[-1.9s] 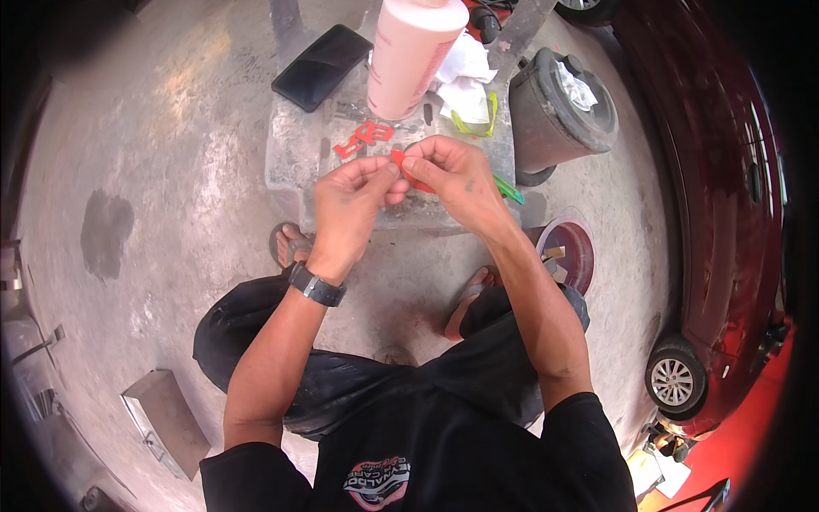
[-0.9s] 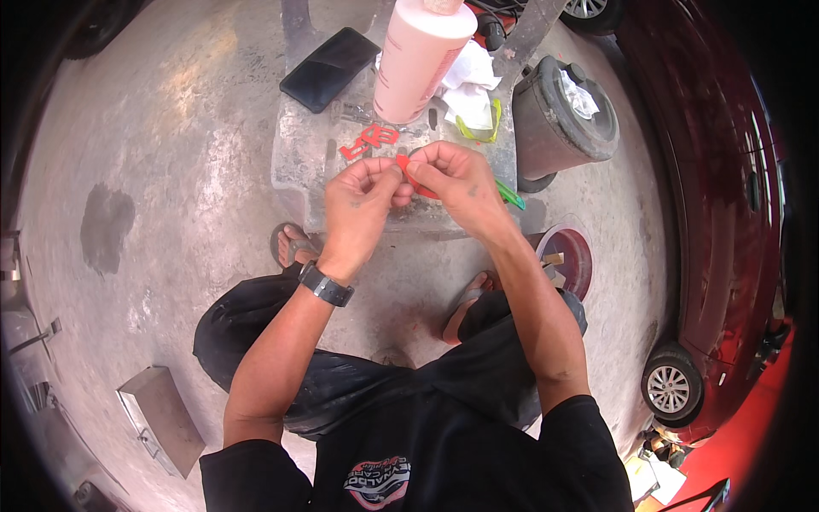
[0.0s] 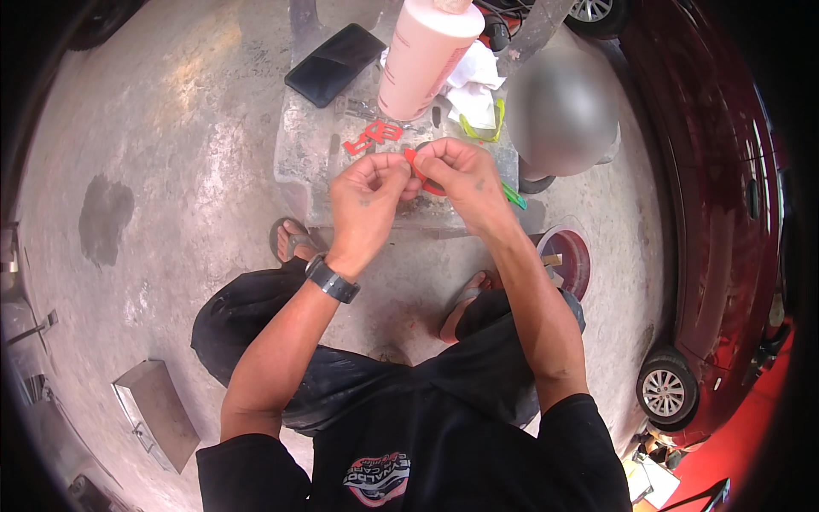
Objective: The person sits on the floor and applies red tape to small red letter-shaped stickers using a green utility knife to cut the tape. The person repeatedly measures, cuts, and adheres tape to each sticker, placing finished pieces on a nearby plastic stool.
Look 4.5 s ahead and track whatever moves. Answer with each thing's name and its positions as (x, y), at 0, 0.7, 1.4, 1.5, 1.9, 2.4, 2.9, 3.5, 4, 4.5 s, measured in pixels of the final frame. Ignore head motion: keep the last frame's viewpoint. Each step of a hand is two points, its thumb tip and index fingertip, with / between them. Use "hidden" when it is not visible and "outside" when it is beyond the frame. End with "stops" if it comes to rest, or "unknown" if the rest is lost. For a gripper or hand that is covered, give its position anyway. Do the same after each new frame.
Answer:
small red letter sticker: (408, 156) (411, 151) (413, 152) (413, 153) (414, 156) (414, 151) (415, 154) (411, 146) (431, 148) (433, 149)
left hand: (403, 163)/(405, 161) (406, 158)/(411, 151) (403, 155)/(409, 151) (404, 155)/(408, 151) (412, 162)/(410, 158) (410, 166)/(406, 147) (405, 162)/(404, 146) (400, 149)/(403, 146) (422, 154)/(424, 149) (423, 151)/(429, 152)
right hand: (418, 159)/(413, 161) (421, 154)/(415, 156) (423, 153)/(421, 157) (424, 153)/(422, 157) (419, 158)/(417, 165) (421, 152)/(420, 163) (423, 157)/(422, 167) (420, 154)/(416, 157) (436, 151)/(432, 155) (441, 152)/(436, 155)

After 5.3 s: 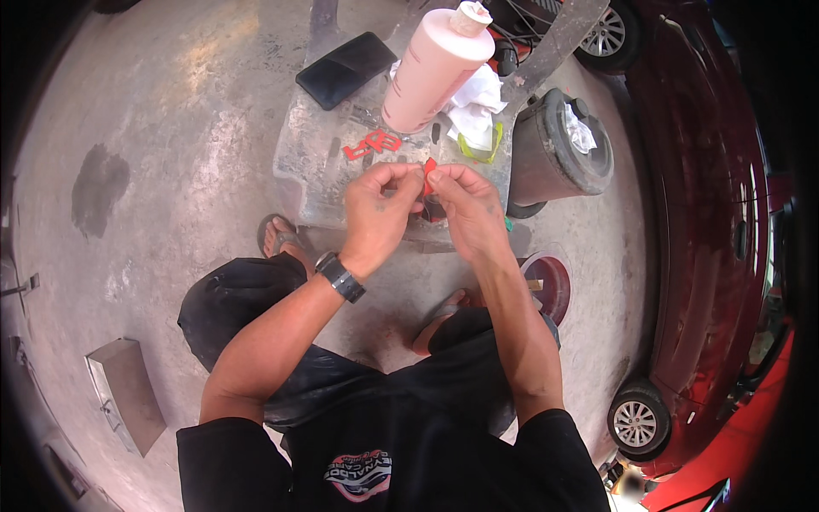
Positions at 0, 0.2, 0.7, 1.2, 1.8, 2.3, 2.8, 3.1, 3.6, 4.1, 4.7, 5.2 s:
roll of red-backed tape: (433, 211) (433, 211) (433, 211) (433, 211) (433, 211) (433, 211) (433, 211) (433, 211) (443, 185) (447, 181) (435, 186) (437, 197)
green utility knife: (508, 224) (508, 224) (508, 224) (508, 224) (508, 224) (508, 224) (482, 187) (493, 196) (438, 206) (450, 209) (437, 218) (440, 267)
small red letter sticker: (429, 168) (428, 167) (427, 168) (425, 170) (412, 166) (388, 169) (378, 156) (370, 151) (342, 206) (371, 253) (385, 261) (385, 264)
left hand: (418, 172)/(419, 170) (418, 171)/(419, 170) (419, 175)/(420, 171) (415, 179)/(420, 171) (407, 168)/(409, 164) (391, 171)/(391, 173) (381, 157)/(380, 159) (376, 159)/(370, 149) (337, 208)/(334, 198) (361, 245)/(365, 241) (383, 260)/(383, 262) (377, 266)/(379, 263)
right hand: (436, 176)/(431, 173) (435, 175)/(431, 171) (436, 178)/(431, 174) (431, 175)/(427, 175) (419, 177)/(416, 178) (410, 174)/(406, 167) (469, 198)/(471, 197) (481, 207)/(483, 202) (415, 207)/(425, 196) (453, 209)/(445, 191) (453, 222)/(445, 199) (435, 271)/(435, 266)

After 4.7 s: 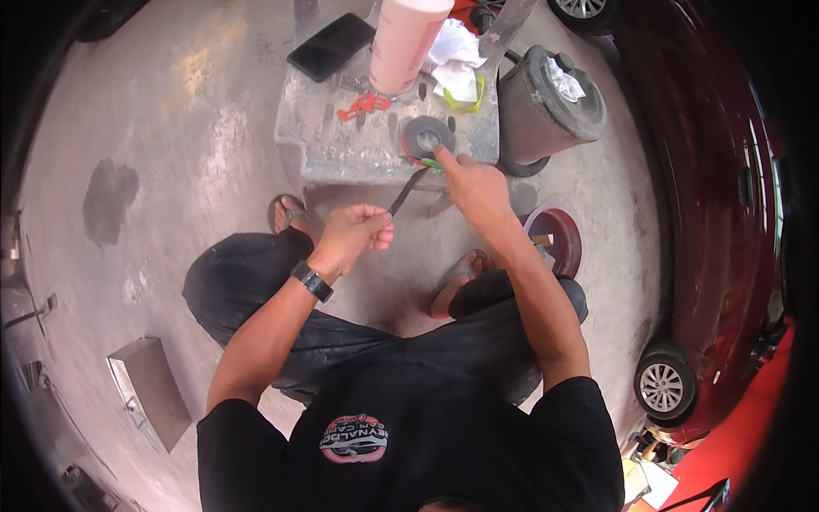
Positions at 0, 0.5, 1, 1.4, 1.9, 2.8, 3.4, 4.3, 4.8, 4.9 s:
green utility knife: (431, 164) (439, 208) (424, 212) (425, 212) (406, 237) (407, 240) stops
small red letter sticker: (389, 216) (389, 218) (400, 231) (399, 228) (390, 230) (392, 233) stops
left hand: (387, 215)/(388, 218) (381, 219)/(384, 218) (392, 235)/(394, 234) (390, 232)/(396, 230) (382, 232)/(386, 230) (387, 235)/(391, 239) (392, 238)/(396, 241) stops
right hand: (451, 172)/(440, 150) (437, 216)/(436, 213) (405, 218)/(414, 230) (407, 214)/(409, 228) (411, 248)/(407, 239) stops

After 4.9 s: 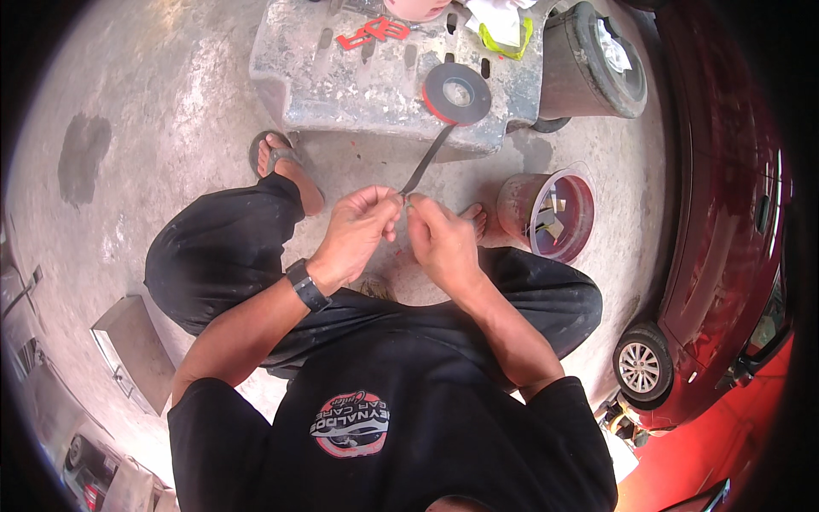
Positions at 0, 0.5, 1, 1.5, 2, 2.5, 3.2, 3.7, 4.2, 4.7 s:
green utility knife: (408, 205) (407, 201) (414, 201) (406, 199) (411, 202) (413, 205) (433, 202) (437, 197) (419, 203) hidden
left hand: (399, 199)/(403, 202) (400, 198)/(403, 205) (399, 198)/(402, 204) (400, 196)/(405, 201) (398, 198)/(404, 202) (395, 200)/(402, 202) (384, 196)/(397, 202) (395, 205)/(397, 192) (393, 194)/(393, 184) (394, 201)/(393, 191)
right hand: (414, 216)/(413, 202) (415, 212)/(411, 199) (418, 219)/(415, 201) (414, 214)/(412, 196) (417, 213)/(415, 200) (418, 214)/(415, 201) (412, 201)/(408, 205) (418, 189)/(409, 193) (421, 217)/(428, 200) (419, 224)/(423, 204)

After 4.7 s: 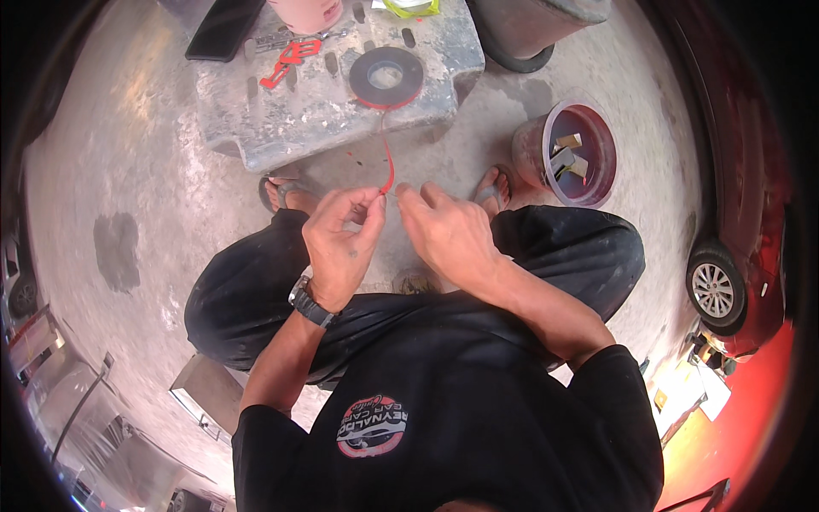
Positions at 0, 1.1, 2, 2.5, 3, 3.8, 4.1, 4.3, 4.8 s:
green utility knife: hidden (390, 198) hidden hidden hidden (421, 181) (412, 179) (407, 178) (418, 179)
right hand: (410, 214)/(406, 193) (403, 216)/(398, 198) (396, 221)/(398, 211) (404, 214)/(401, 198) (399, 213)/(402, 208) (389, 181)/(393, 193) (381, 187)/(385, 194) (380, 187)/(387, 197) (387, 172)/(391, 189)

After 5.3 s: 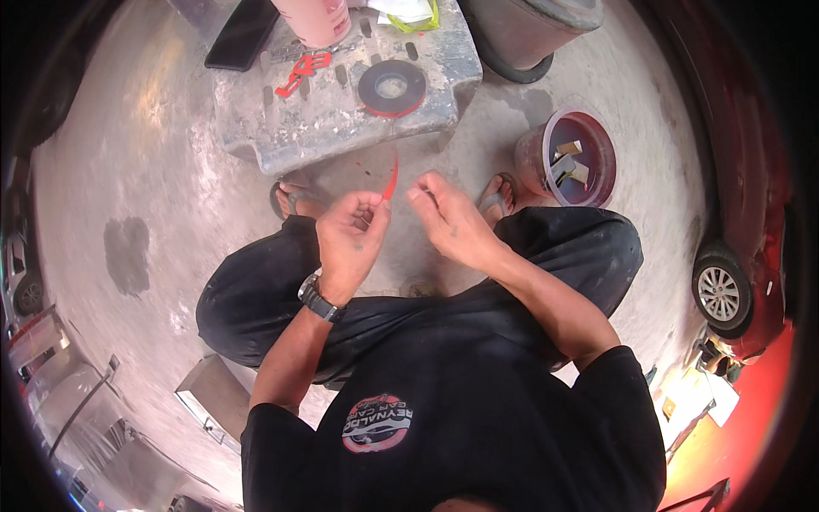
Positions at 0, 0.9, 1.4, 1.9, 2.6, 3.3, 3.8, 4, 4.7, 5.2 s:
roll of red-backed tape: (392, 88) (406, 95) (405, 96) (402, 92) (398, 88) (393, 86) (392, 81) (379, 75) (388, 86) (388, 86)
green utility knife: (425, 185) (433, 190) (452, 173) (448, 167) (443, 198) (410, 226) (405, 236) (399, 228) (504, 188) (519, 170)
small red letter sticker: (386, 197) (388, 207) (362, 173) (361, 179) hidden hidden hidden hidden (415, 69) (469, 144)
left hand: (384, 203)/(381, 202) (383, 215)/(381, 201) (360, 178)/(363, 173) (362, 186)/(363, 179) (423, 160)/(419, 150) (412, 153)/(409, 142) (408, 116)/(403, 113) (405, 95)/(396, 94) (414, 75)/(413, 68) (438, 152)/(464, 137)
right hand: (404, 192)/(409, 190) (405, 178)/(407, 185) (422, 134)/(423, 167) (413, 115)/(414, 151) (415, 157)/(412, 167) (381, 166)/(381, 192) (381, 189)/(375, 210) (375, 181)/(370, 204) (478, 154)/(467, 179) (481, 128)/(471, 154)

